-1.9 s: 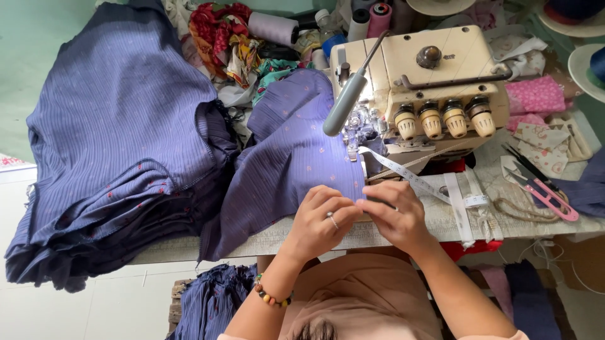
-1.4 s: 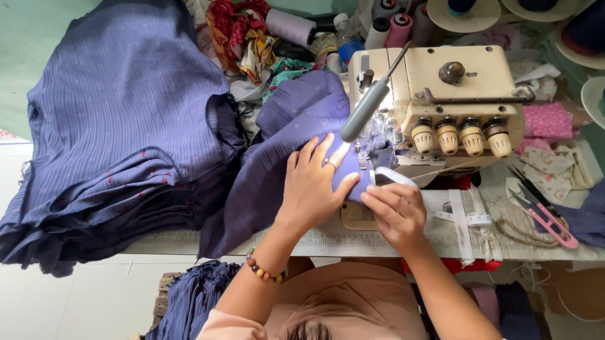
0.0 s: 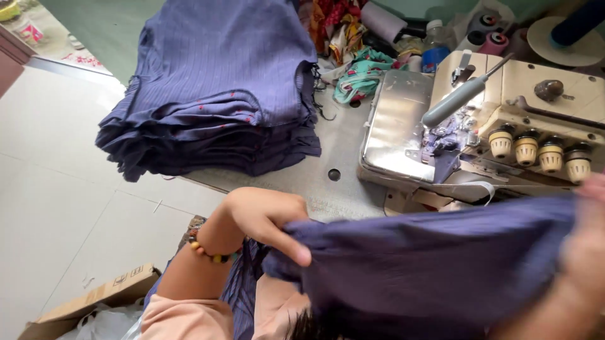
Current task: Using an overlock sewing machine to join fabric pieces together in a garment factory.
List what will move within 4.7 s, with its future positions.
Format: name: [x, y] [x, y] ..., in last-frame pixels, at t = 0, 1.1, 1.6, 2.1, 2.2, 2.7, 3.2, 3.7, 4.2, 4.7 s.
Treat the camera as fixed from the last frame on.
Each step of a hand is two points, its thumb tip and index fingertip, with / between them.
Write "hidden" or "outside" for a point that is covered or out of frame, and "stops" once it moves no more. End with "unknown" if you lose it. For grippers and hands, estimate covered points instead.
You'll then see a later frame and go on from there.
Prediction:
purple ribbed garment: [430, 269] [259, 130] [197, 17] [325, 113] stops
purple fabric strip: hidden hidden hidden hidden hidden outside outside [459, 330] [378, 286] [350, 278]
left hand: [308, 250]/[298, 232] outside [59, 82]/[64, 106] [282, 218]/[262, 227] [326, 307]/[314, 304] [367, 312]/[361, 307] [392, 308]/[389, 303] [438, 323]/[435, 321] [336, 263]/[330, 264] [264, 249]/[264, 249]

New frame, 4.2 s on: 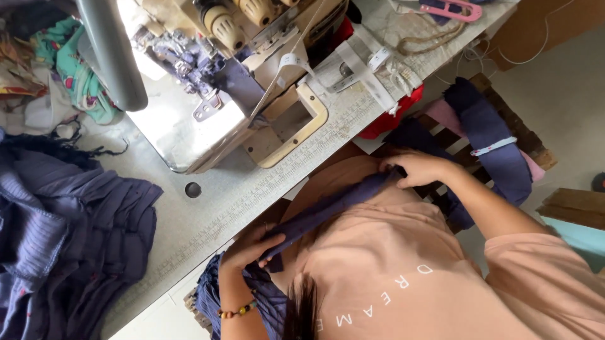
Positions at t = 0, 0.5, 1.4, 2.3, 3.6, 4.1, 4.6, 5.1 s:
purple fabric strip: [331, 208] [316, 213] [331, 190] [293, 209] [291, 216] [279, 210] [243, 161] [287, 114]
left hand: [285, 238]/[284, 240] [239, 281]/[241, 276] [322, 214]/[314, 219] [277, 224]/[257, 222] [280, 237]/[271, 237] [264, 217]/[248, 217] [295, 202]/[292, 186] [293, 213]/[284, 202]
right hand: [393, 186]/[382, 170] [394, 163]/[393, 169] [344, 187]/[343, 175] [316, 206]/[326, 186] [314, 216]/[324, 202] [275, 217]/[269, 200] [201, 134]/[202, 118] outside

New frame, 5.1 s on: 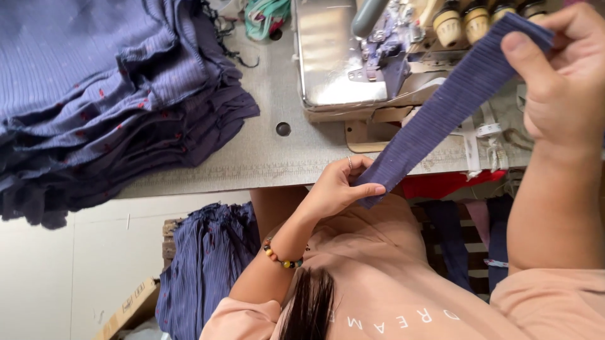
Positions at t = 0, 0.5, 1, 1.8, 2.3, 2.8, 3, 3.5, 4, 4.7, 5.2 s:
purple fabric strip: [444, 113] [355, 164] [341, 174] [330, 179] [330, 177] [329, 179] [331, 180] [328, 179] [327, 179] [326, 177] [319, 94]
left hand: [384, 190]/[378, 178] [283, 174]/[274, 159] [267, 187]/[257, 183] [258, 193]/[253, 183] [258, 187]/[256, 179] [262, 188]/[259, 180] [263, 188]/[259, 179] [264, 188]/[259, 179] [263, 186]/[260, 177] [262, 185]/[258, 175] [257, 84]/[251, 68]
right hand: [509, 33]/[534, 34] [426, 145]/[441, 141] [392, 161]/[397, 145] [387, 165]/[390, 158] [385, 166]/[388, 155] [380, 179]/[384, 164] [382, 181]/[384, 163] [377, 174]/[380, 167] [382, 171]/[381, 168] [384, 163]/[385, 166] [382, 84]/[382, 84]

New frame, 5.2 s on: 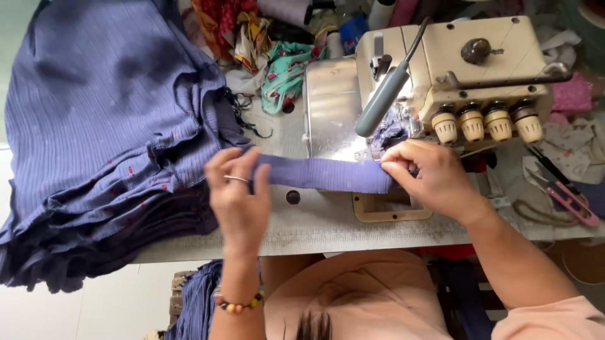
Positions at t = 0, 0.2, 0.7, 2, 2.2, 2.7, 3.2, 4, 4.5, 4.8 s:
purple fabric strip: [326, 175] [326, 169] [339, 168] [368, 161] [369, 155] [322, 154] [399, 201] [392, 289] [388, 263] [384, 257]
left hand: [268, 166]/[263, 155] [370, 193]/[375, 174] [384, 189]/[382, 163] [373, 193]/[367, 164] [374, 192]/[366, 157] [311, 174]/[317, 169] [404, 222]/[397, 208] [376, 291]/[380, 290] [384, 282]/[374, 277] [375, 267]/[370, 270]
right hand: [386, 165]/[387, 165] [385, 162]/[386, 160] [388, 154]/[388, 151] [417, 154]/[418, 150] [418, 148]/[415, 148] [404, 200]/[402, 199] [406, 195]/[399, 195] [415, 277]/[407, 273] [399, 258]/[396, 253] [379, 269]/[393, 256]

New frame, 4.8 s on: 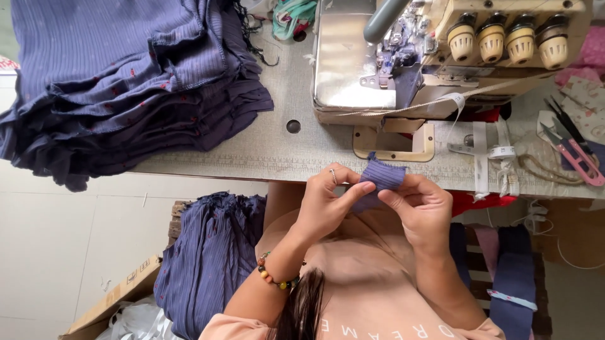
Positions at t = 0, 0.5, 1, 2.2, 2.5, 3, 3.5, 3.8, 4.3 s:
purple fabric strip: [380, 179] [374, 191] [367, 195] [366, 189] [361, 191] [350, 188] [351, 194] [350, 194] [346, 187]
left hand: [369, 184]/[364, 188] [364, 188]/[363, 191] [357, 193]/[357, 196] [363, 183]/[371, 175] [366, 193]/[371, 186] [354, 193]/[360, 190] [350, 188]/[356, 180] [349, 186]/[352, 179] [350, 184]/[351, 167]
right hand: [374, 193]/[389, 182] [406, 171]/[393, 169] [372, 198]/[358, 207] [372, 179]/[383, 179] [378, 181]/[381, 178] [355, 203]/[353, 163] [358, 189]/[360, 177] [356, 189]/[357, 184] [357, 179]/[358, 173]

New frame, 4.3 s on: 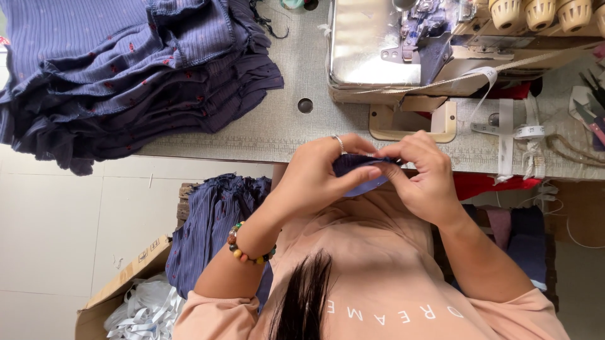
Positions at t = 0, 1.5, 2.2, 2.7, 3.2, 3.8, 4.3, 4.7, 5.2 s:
purple fabric strip: [364, 172] [450, 221] [427, 229] [412, 235] [308, 230] [346, 216] [349, 225] [352, 237] [360, 271]
purple ribbed garment: hidden hidden [224, 250] [210, 259] [214, 270] [298, 220] [292, 230] [290, 230] [251, 214]
left hand: [370, 169]/[370, 149] [369, 269]/[383, 247] [214, 199]/[208, 196] [155, 223]/[155, 224] [214, 250]/[209, 248] [256, 229]/[246, 221] [296, 201]/[291, 200] [285, 193]/[283, 193] [228, 73]/[243, 81]
right hand: [376, 163]/[377, 156] [491, 142]/[494, 116] unknown

